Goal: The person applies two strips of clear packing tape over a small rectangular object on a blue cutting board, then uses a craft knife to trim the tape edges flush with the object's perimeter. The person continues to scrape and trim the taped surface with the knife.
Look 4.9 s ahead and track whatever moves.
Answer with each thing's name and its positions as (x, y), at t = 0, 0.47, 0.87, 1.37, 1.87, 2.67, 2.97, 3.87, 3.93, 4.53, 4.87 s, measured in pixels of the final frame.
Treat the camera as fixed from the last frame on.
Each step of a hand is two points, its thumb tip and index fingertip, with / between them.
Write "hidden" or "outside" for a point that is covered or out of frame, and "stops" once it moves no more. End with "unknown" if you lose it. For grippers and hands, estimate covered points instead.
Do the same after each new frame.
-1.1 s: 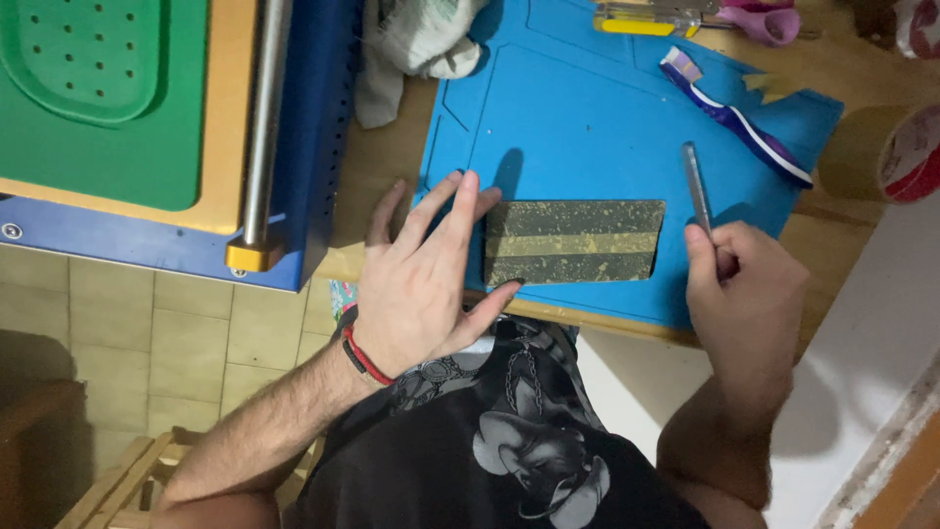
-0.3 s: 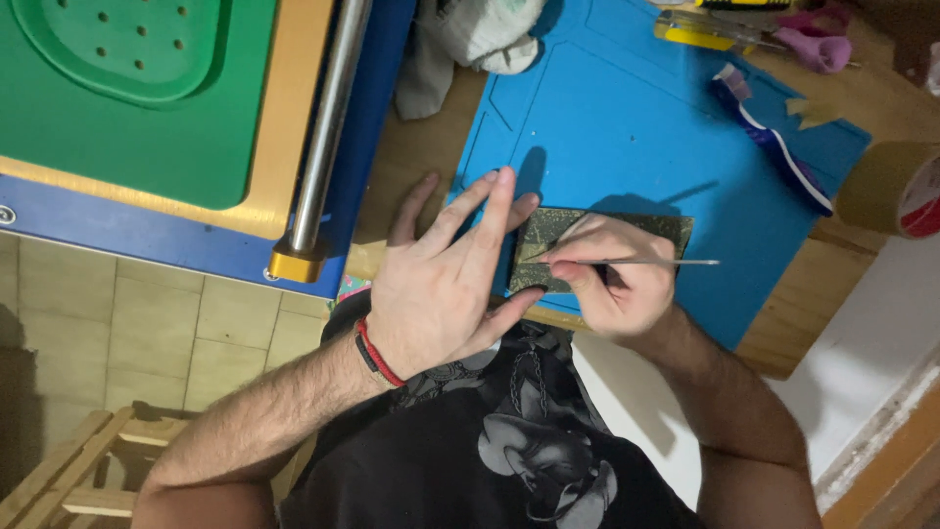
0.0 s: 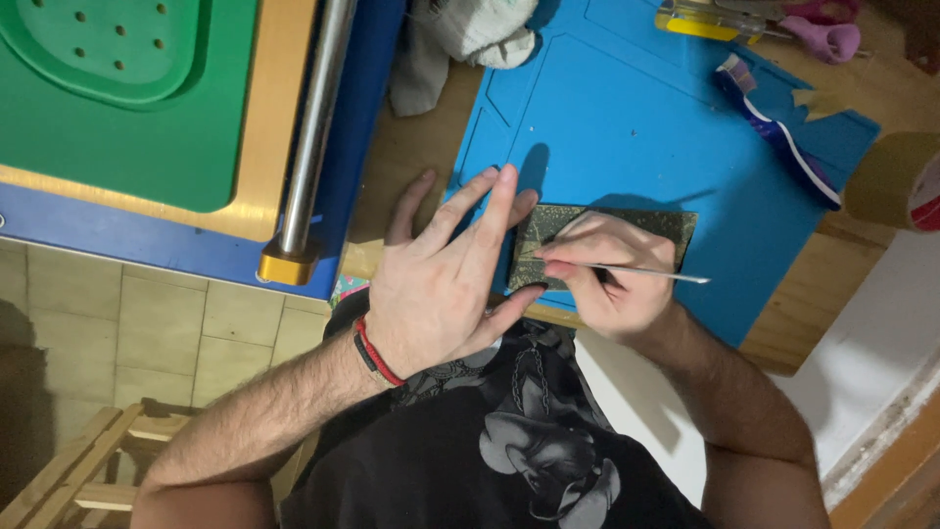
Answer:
metal craft knife: (618, 267) (657, 233) (656, 232) (655, 232) (656, 232) (684, 214) (798, 241) (848, 297) (846, 297) (856, 297) (863, 298)
dark speckled rectangular panel with tape: (602, 247) (608, 251) (616, 251) (616, 252) (618, 253) (625, 257) (629, 254) (669, 250) (670, 250) (667, 245) (678, 245)
left hand: (544, 282)/(511, 176) (514, 259)/(513, 153) (521, 263)/(511, 154) (520, 256)/(502, 154) (523, 261)/(507, 158) (531, 285)/(530, 176) (516, 279)/(529, 174) (557, 216)/(581, 114) (551, 207)/(582, 104) (583, 243)/(606, 120) (643, 253)/(711, 160)
right hand: (548, 256)/(543, 257) (590, 240)/(575, 237) (590, 238)/(573, 239) (586, 238)/(570, 240) (589, 238)/(571, 238) (625, 228)/(606, 228) (742, 243)/(732, 241) (812, 271)/(800, 278) (814, 270)/(797, 281) (820, 272)/(803, 277) (823, 271)/(801, 275)

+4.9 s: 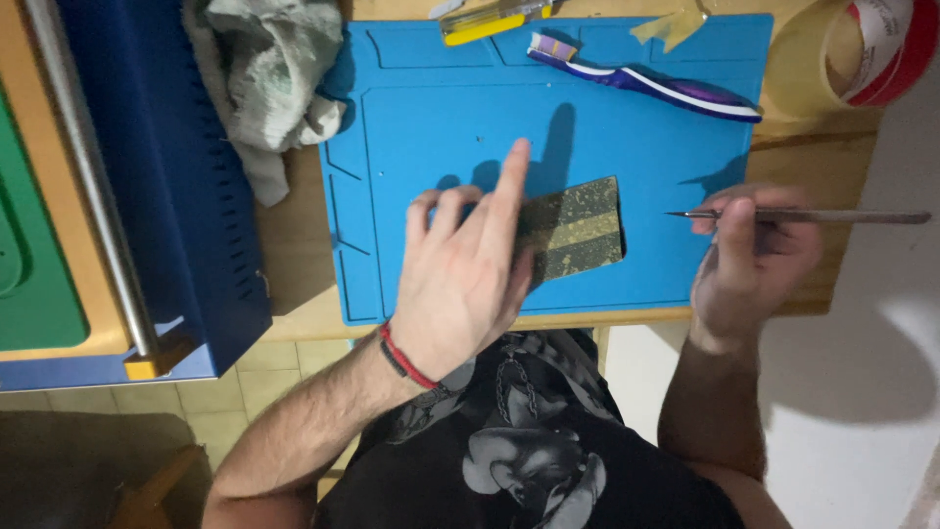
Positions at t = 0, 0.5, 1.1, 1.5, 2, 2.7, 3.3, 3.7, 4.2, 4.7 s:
metal craft knife: (799, 216) (795, 218) (790, 215) (735, 231) (627, 242) (699, 219) (708, 219) (706, 219) (738, 219) (702, 176)
left hand: (523, 249)/(513, 151) (538, 239)/(522, 135) (536, 235)/(528, 131) (550, 268)/(519, 160) (560, 287)/(513, 176) (544, 249)/(527, 126) (557, 271)/(541, 133) (555, 271)/(538, 134) (569, 212)/(549, 120) (556, 281)/(521, 262)
right hand: (738, 202)/(729, 211) (734, 204)/(732, 212) (729, 201)/(720, 212) (662, 225)/(657, 225) (578, 233)/(572, 236) (644, 219)/(628, 223) (650, 222)/(637, 225) (649, 222)/(636, 226) (682, 219)/(662, 223) (696, 197)/(689, 219)

